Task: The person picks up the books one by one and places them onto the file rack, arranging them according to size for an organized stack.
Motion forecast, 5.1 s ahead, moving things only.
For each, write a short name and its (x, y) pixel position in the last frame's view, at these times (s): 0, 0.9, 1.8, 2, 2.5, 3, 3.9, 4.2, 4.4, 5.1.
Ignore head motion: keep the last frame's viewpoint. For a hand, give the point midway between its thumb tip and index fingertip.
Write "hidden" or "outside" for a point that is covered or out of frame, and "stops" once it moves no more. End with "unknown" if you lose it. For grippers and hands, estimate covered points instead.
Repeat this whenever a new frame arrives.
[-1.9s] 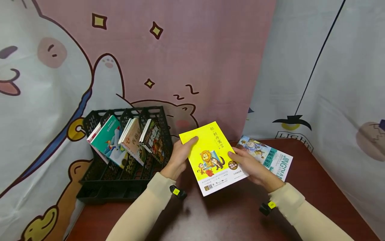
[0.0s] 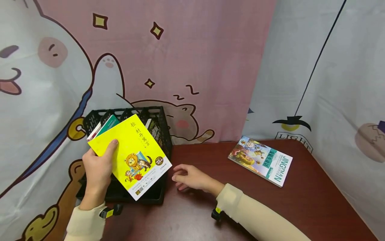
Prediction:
yellow book with lion cover: (130, 156) (96, 161) (87, 130) (95, 125) (107, 122) (115, 125) (116, 139) (117, 139) (119, 140) (110, 140)
left hand: (116, 139) (76, 148) (74, 123) (83, 119) (99, 120) (108, 122) (115, 137) (114, 133) (113, 129) (186, 155)
right hand: (174, 176) (164, 166) (164, 166) (163, 167) (163, 167) (163, 166) (163, 166) (164, 167) (165, 169) (219, 167)

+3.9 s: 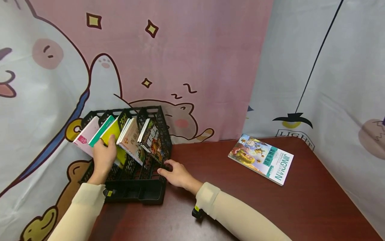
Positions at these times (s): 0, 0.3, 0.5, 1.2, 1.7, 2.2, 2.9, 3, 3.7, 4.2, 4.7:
white and teal JINGDIAN book: (261, 159) (261, 159) (261, 159) (261, 159) (261, 159) (261, 159) (260, 159) (261, 159) (263, 159) (265, 157) (246, 150)
left hand: (113, 138) (112, 134) (110, 130) (184, 155) (225, 155) (239, 147) (238, 146) (238, 147) (239, 154) (240, 146) (221, 142)
right hand: (162, 166) (162, 167) (163, 169) (218, 166) (269, 159) (296, 161) (293, 162) (294, 161) (295, 159) (298, 157) (278, 148)

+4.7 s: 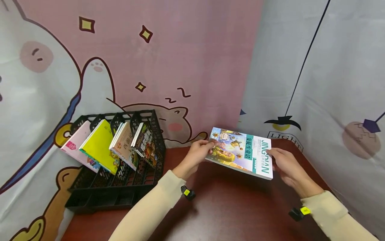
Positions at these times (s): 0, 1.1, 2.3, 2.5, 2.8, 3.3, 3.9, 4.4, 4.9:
white and teal JINGDIAN book: (240, 153) (212, 160) (211, 170) (211, 166) (209, 158) (210, 155) (210, 158) (209, 164) (206, 165)
left hand: (215, 145) (187, 162) (198, 163) (197, 162) (196, 159) (199, 161) (190, 148) (194, 143) (195, 145)
right hand: (270, 150) (235, 148) (234, 149) (236, 144) (233, 145) (223, 154) (225, 155) (224, 158) (221, 160)

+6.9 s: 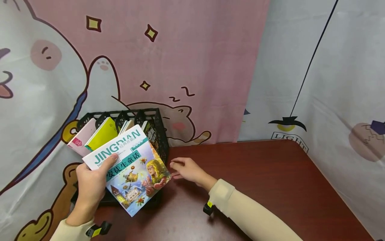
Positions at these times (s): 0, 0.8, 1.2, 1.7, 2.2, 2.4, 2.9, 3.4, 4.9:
white and teal JINGDIAN book: (128, 169) (89, 171) (65, 170) (50, 166) (54, 157) (56, 151) (54, 145) (51, 142) hidden
left hand: (115, 152) (68, 158) (39, 162) (24, 161) (30, 147) (38, 141) (34, 133) (28, 131) unknown
right hand: (172, 164) (158, 173) stops

